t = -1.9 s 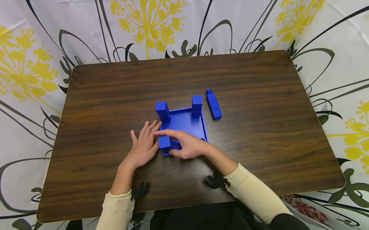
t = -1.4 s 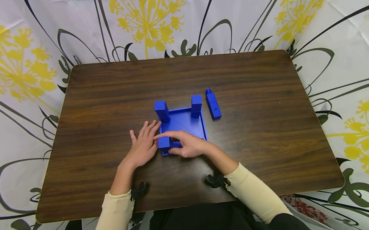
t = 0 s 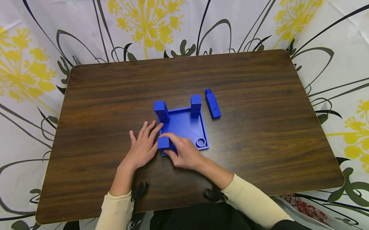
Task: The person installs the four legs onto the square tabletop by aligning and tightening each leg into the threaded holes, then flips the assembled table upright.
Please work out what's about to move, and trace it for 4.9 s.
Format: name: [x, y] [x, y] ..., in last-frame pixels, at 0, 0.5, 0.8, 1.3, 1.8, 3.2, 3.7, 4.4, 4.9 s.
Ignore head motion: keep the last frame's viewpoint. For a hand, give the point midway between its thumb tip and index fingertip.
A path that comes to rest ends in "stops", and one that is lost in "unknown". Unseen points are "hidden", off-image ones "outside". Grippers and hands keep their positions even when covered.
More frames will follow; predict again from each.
blue table leg: [213, 104] [213, 104] [213, 104] [213, 104] [213, 104] [214, 107] [213, 116] [205, 136] [202, 139]
right hand: [155, 143] [155, 143] [155, 143] [163, 142] [206, 108] [209, 105] [204, 120] [197, 139] [192, 140]

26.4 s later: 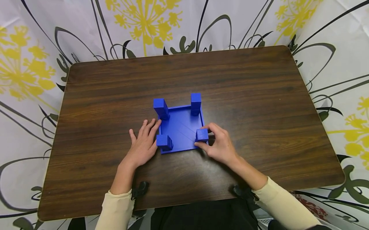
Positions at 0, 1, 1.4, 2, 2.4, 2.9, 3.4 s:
right hand: [191, 138] [201, 126] [197, 120] [193, 122] [193, 121] [193, 116] [195, 116]

